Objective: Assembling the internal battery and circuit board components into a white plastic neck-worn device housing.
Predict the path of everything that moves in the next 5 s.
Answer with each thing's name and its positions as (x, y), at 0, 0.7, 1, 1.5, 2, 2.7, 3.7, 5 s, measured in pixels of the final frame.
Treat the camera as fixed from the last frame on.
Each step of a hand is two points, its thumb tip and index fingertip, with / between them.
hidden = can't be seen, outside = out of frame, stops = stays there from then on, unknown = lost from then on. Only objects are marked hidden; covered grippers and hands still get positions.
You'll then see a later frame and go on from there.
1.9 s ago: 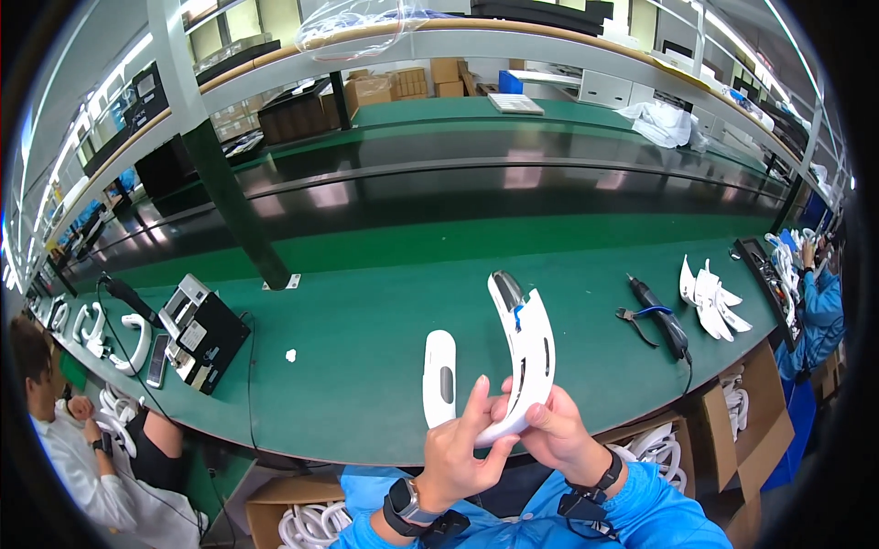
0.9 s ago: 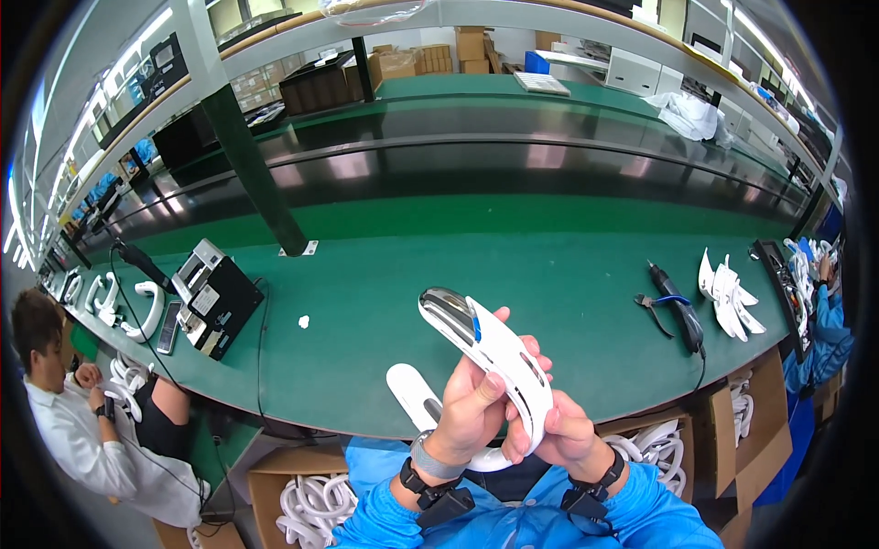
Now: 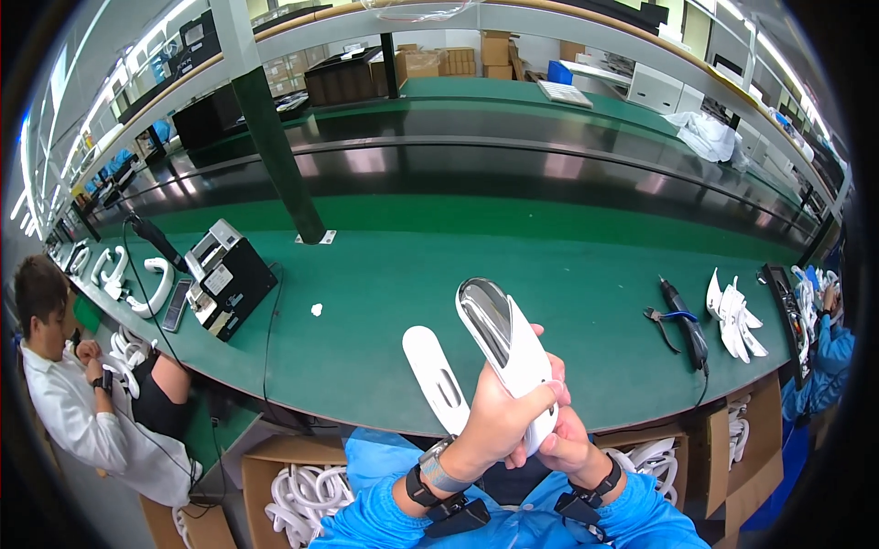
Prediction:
white U-shaped neck fan housing: (522, 371) (531, 372) (534, 375) (534, 403) (553, 412) (515, 403) (447, 414) (436, 418)
left hand: (555, 384)/(537, 330) (567, 384)/(547, 336) (554, 387)/(541, 323) (517, 385)/(484, 306) (557, 411)/(522, 307) (508, 423)/(486, 311) (402, 375)/(408, 330) (387, 354)/(389, 314)
right hand: (554, 441)/(511, 439) (551, 444)/(515, 401) (570, 441)/(524, 426) (552, 398)/(515, 418) (588, 402)/(539, 388) (531, 449)/(508, 405) (434, 442)/(449, 412) (423, 439)/(440, 404)

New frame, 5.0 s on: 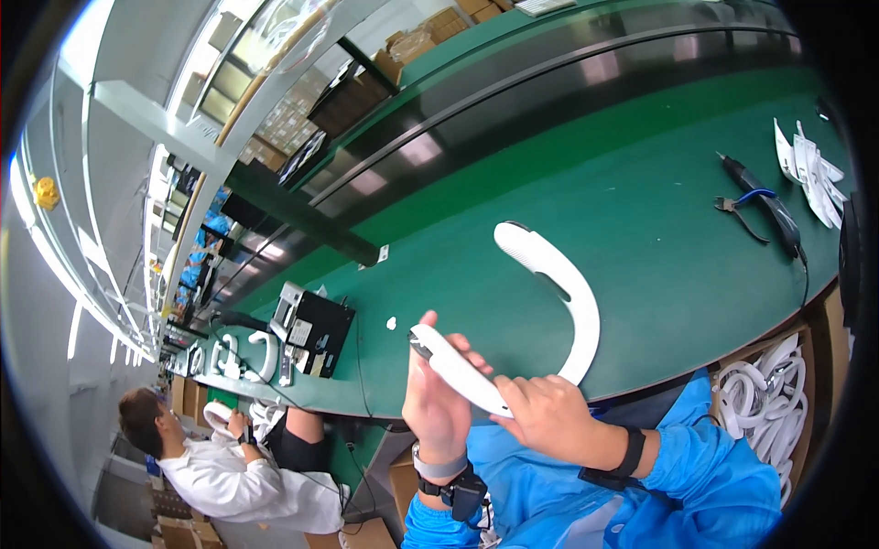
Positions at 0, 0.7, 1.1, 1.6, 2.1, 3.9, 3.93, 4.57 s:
white U-shaped neck fan housing: (497, 401) (503, 399) (513, 396) (515, 393) (516, 395) (511, 345) stops
left hand: (418, 358)/(427, 314) (405, 312)/(448, 318) (422, 298)/(458, 289) (419, 294)/(459, 281) (419, 288)/(471, 305) (375, 322)/(408, 284) (374, 322)/(406, 286) (383, 287)/(429, 259)
right hand: (499, 420)/(505, 384) (463, 370)/(448, 323) (487, 363)/(469, 379) (486, 361)/(466, 363) (493, 348)/(463, 349) (582, 362)/(536, 403) (581, 364)/(536, 404) (552, 416)/(520, 396)

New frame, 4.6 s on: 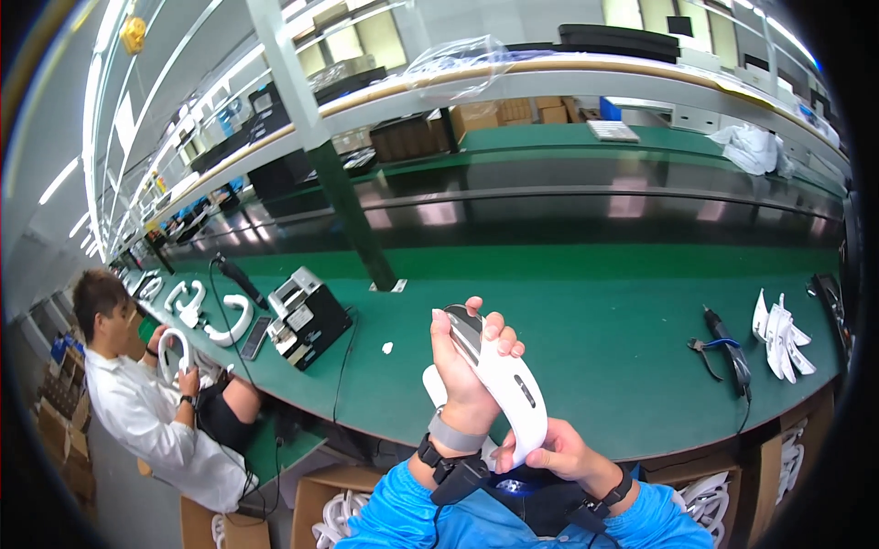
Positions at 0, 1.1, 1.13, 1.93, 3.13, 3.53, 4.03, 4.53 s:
white U-shaped neck fan housing: (516, 391) (628, 337) (628, 337) (623, 342) stops
left hand: (434, 310)/(481, 304) (602, 348)/(600, 311) (603, 350)/(600, 312) (601, 347)/(597, 307) (601, 348)/(596, 309) (600, 348)/(595, 308) (600, 348)/(596, 307) (603, 359)/(600, 309)
right hand: (535, 455)/(507, 437) (569, 341)/(588, 327) (569, 342)/(587, 328) (568, 341)/(587, 330) (568, 340)/(586, 331) (568, 340)/(586, 331) (568, 339)/(587, 330) (570, 347)/(591, 336)

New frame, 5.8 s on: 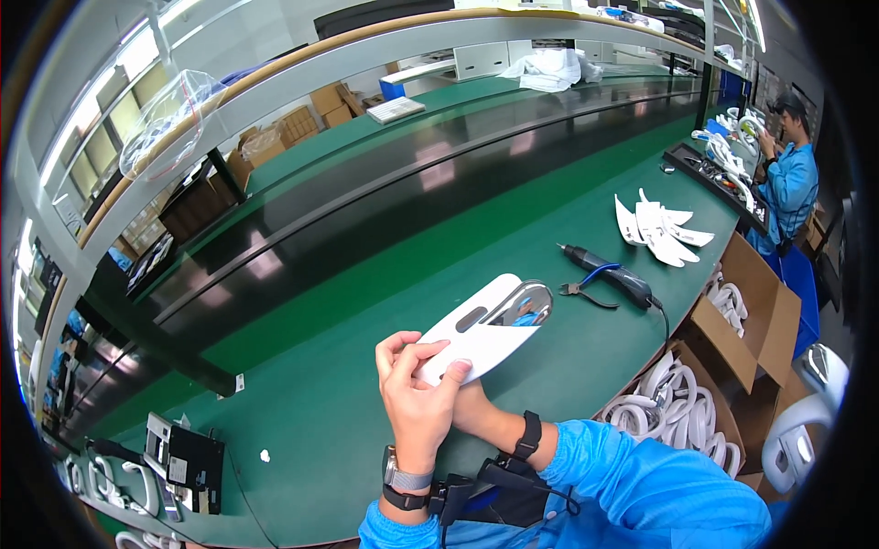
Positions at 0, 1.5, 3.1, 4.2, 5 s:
white U-shaped neck fan housing: (474, 343) (469, 332) (543, 305) (439, 338) (427, 318)
left hand: (466, 364)/(444, 348) (439, 365)/(432, 338) (605, 307)/(612, 265) (377, 271)/(381, 235) (307, 265)/(327, 236)
right hand: (409, 384)/(413, 363) (404, 375)/(408, 350) (550, 320)/(534, 310) (649, 242)/(647, 227) (600, 304)/(601, 272)

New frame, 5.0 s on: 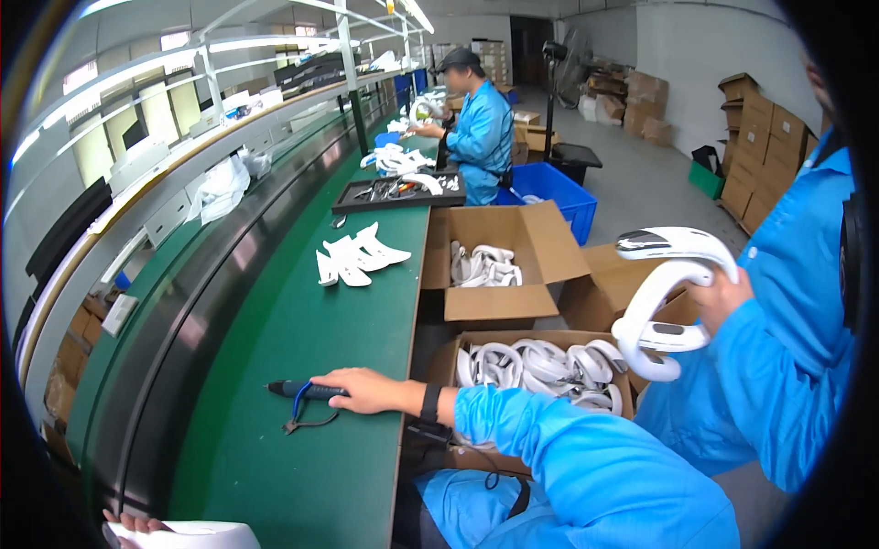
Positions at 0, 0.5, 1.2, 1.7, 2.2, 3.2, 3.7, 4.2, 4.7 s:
white U-shaped neck fan housing: (199, 537) (206, 538) (218, 539) outside outside (226, 543) (228, 544) (268, 547) (272, 546)
right hand: (334, 404)/(314, 380) (326, 419)/(310, 394) outside/(240, 536) outside outside outside outside/(279, 544) outside outside

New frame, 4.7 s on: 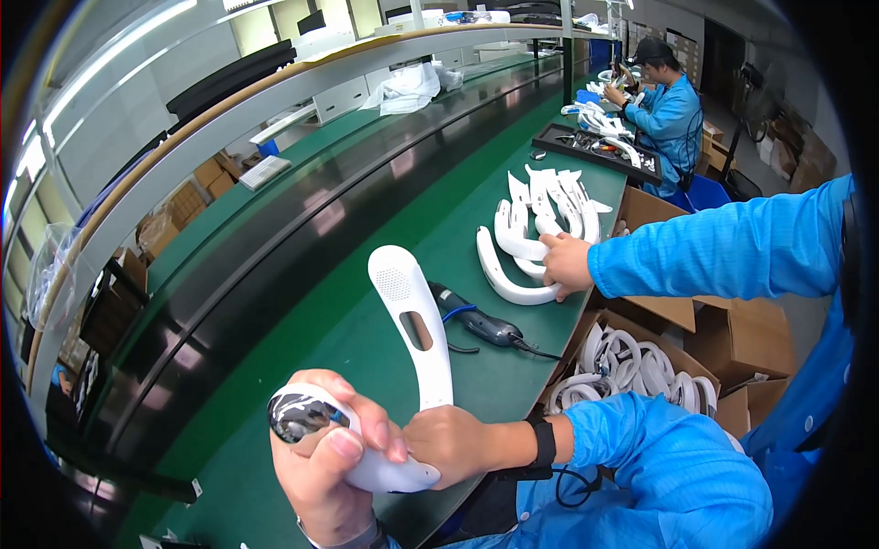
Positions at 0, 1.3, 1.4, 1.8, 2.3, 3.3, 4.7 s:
white U-shaped neck fan housing: (391, 446) (339, 422) (342, 421) (345, 447) (357, 409) (330, 440) (396, 404)
left hand: (346, 435)/(336, 387) (246, 355)/(259, 336) (248, 354)/(264, 337) (244, 388)/(261, 362) (269, 355)/(295, 326) (236, 365)/(247, 345) (301, 423)/(301, 366)
right hand: (405, 472)/(399, 458) (377, 458)/(373, 440) (381, 459)/(378, 440) (386, 473)/(381, 451) (393, 451)/(396, 431) (402, 512)/(403, 497) (442, 427)/(416, 407)

